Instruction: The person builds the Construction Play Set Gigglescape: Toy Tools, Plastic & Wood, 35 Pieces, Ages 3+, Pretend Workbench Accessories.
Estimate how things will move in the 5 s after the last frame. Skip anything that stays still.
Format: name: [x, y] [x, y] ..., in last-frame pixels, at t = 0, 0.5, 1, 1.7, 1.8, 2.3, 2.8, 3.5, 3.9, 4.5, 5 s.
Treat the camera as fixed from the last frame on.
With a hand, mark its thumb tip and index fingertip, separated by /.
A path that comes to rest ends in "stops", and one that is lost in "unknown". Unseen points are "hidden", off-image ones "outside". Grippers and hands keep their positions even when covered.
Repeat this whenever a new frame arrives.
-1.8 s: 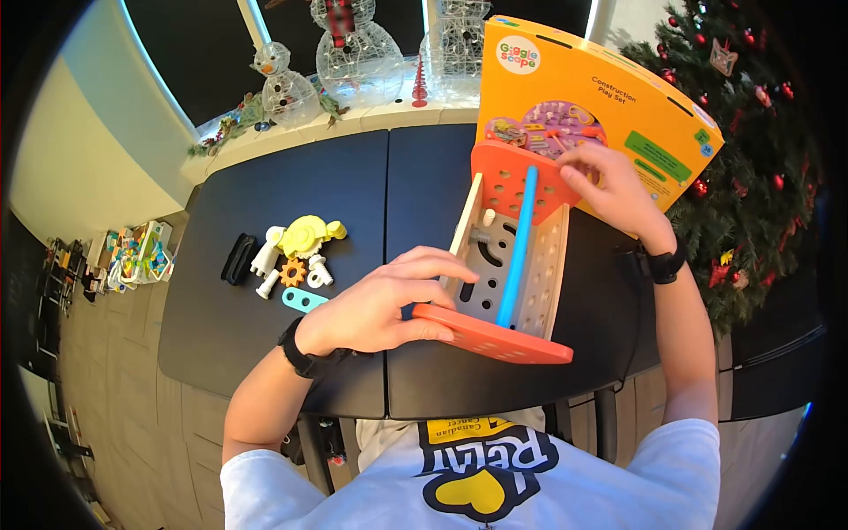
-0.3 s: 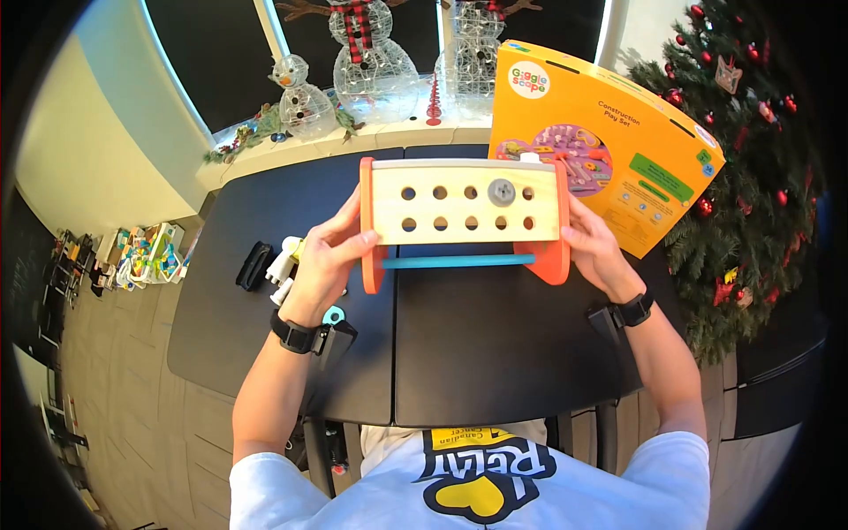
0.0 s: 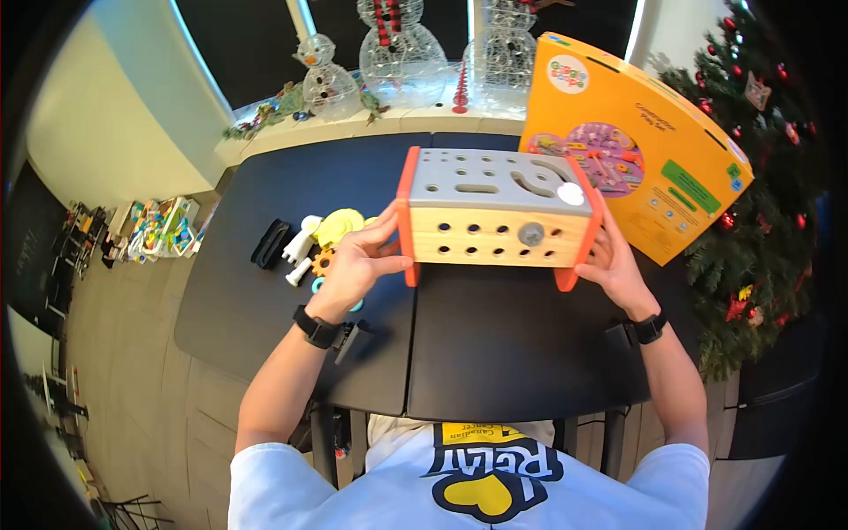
orange toy gear: [325, 262] [325, 262] [325, 262] [306, 262] [304, 262] [291, 261] [291, 252] [428, 300] [472, 283] [478, 275] [481, 270]
white toy bolt: [298, 273] [298, 273] [297, 270] [280, 276] [279, 276] [268, 266] [297, 250] [431, 287] [473, 277] stops
left hand: [408, 264]/[408, 205] [371, 254]/[376, 224] [296, 280]/[288, 274] [278, 284]/[273, 271] [277, 283]/[272, 270] [270, 276]/[263, 265] [294, 282]/[286, 251] [421, 317]/[425, 287] [468, 299]/[468, 269] [473, 286]/[487, 231] [478, 295]/[504, 222]
right hand: [574, 270]/[592, 193] [589, 250]/[594, 202] [524, 276]/[514, 253] [325, 275]/[318, 257] [329, 274]/[320, 257] [302, 278]/[298, 251] [297, 273]/[299, 236] [434, 322]/[430, 302] [473, 305]/[478, 280] [486, 294]/[494, 287] [491, 286]/[500, 282]

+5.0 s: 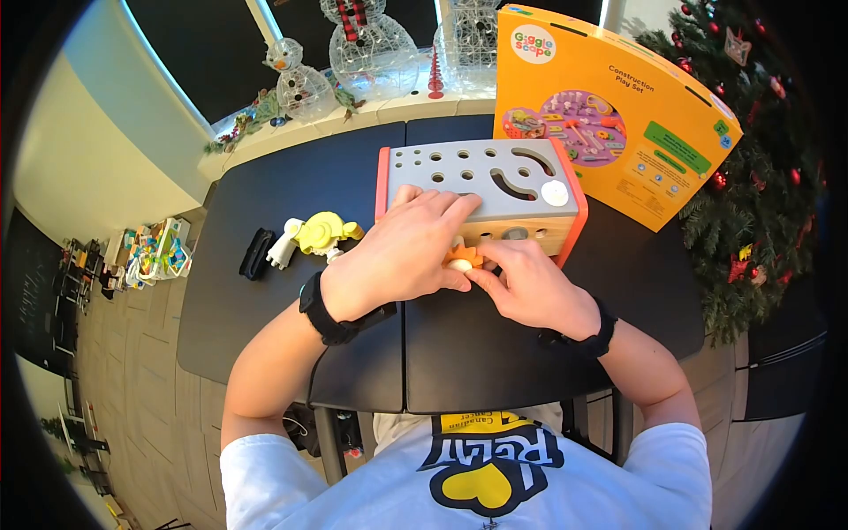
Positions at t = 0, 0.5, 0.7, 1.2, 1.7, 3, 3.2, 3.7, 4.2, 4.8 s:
wooden toy toolbox workbench: [480, 201] [480, 202] [480, 201] [481, 200] [478, 199] [474, 223] stops
orange toy gear: [462, 257] [474, 251] [474, 249] [473, 241] [458, 239] [451, 273] stops
white toy bolt: [460, 264] [467, 259] [468, 257] [466, 250] [458, 247] [453, 286] stops
yellow toy circular saw: [317, 235] [317, 235] [317, 235] [317, 235] [317, 235] [323, 228] [320, 201] [335, 135] [388, 159] [396, 168]
left hand: [460, 284]/[478, 204] [461, 266]/[485, 202] [461, 262]/[486, 198] [459, 260]/[488, 198] [457, 259]/[468, 212] [285, 244]/[292, 217] [285, 218]/[287, 192] [356, 160]/[368, 128] [399, 177]/[392, 119] [341, 191]/[349, 170]
right hand: [473, 273]/[483, 267] [483, 264]/[480, 265] [483, 261]/[480, 262] [477, 260]/[484, 266] [524, 231]/[531, 223] [551, 211]/[547, 177] [551, 212]/[547, 177] unknown

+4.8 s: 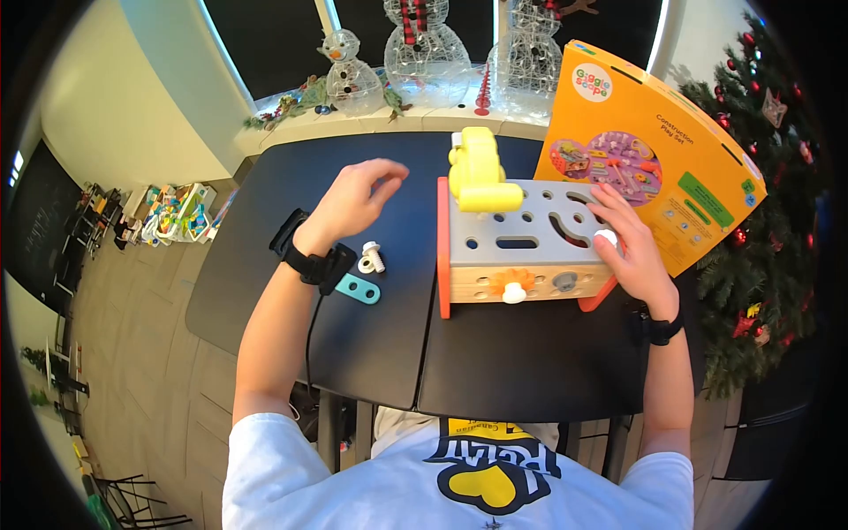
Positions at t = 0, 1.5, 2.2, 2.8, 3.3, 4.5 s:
white toy bolt: [372, 252] [449, 219] [446, 232] [443, 243] [443, 243] hidden
white toy nut: [366, 265] [366, 265] [366, 265] [366, 265] [366, 265] [466, 279]
left hand: [396, 187]/[406, 169] [445, 238]/[448, 209] [453, 294]/[486, 223] [442, 242]/[435, 178] [406, 233]/[404, 195] [462, 301]/[456, 281]
right hand: [595, 240]/[592, 209] [610, 234]/[606, 197] [595, 297]/[594, 278] [590, 292]/[588, 265] [588, 285]/[599, 224] [472, 299]/[450, 265]

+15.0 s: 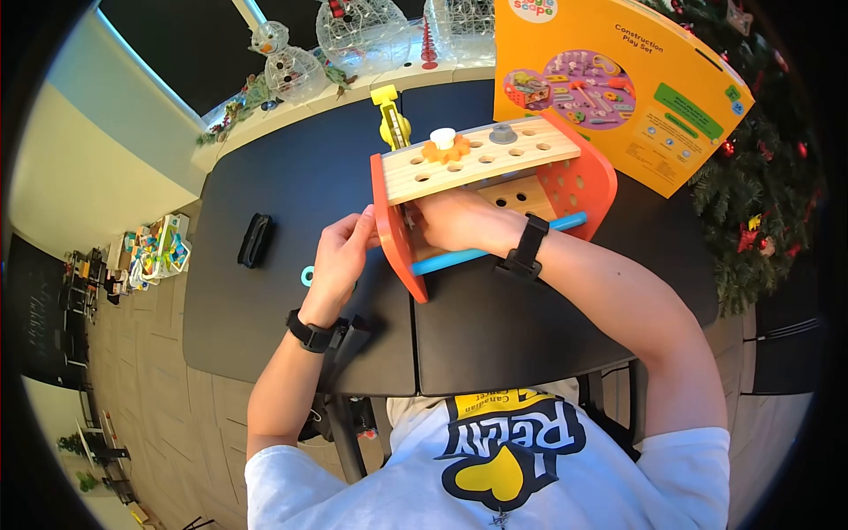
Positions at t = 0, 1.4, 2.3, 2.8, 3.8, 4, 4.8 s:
wooden toy toolbox workbench: [486, 188] [487, 189] [490, 191] [479, 199] [448, 159] [442, 160] [432, 168]
left hand: [369, 206]/[387, 223] [364, 202]/[389, 214] [366, 202]/[387, 214] [362, 189]/[385, 204] [366, 213]/[359, 167] [369, 226]/[360, 167] [347, 276]/[312, 248]
right hand: [419, 217]/[415, 211] [425, 237]/[413, 217] [412, 228]/[409, 217] [572, 178]/[577, 139] [547, 181]/[544, 100] [536, 198]/[536, 109] [533, 207]/[527, 117]

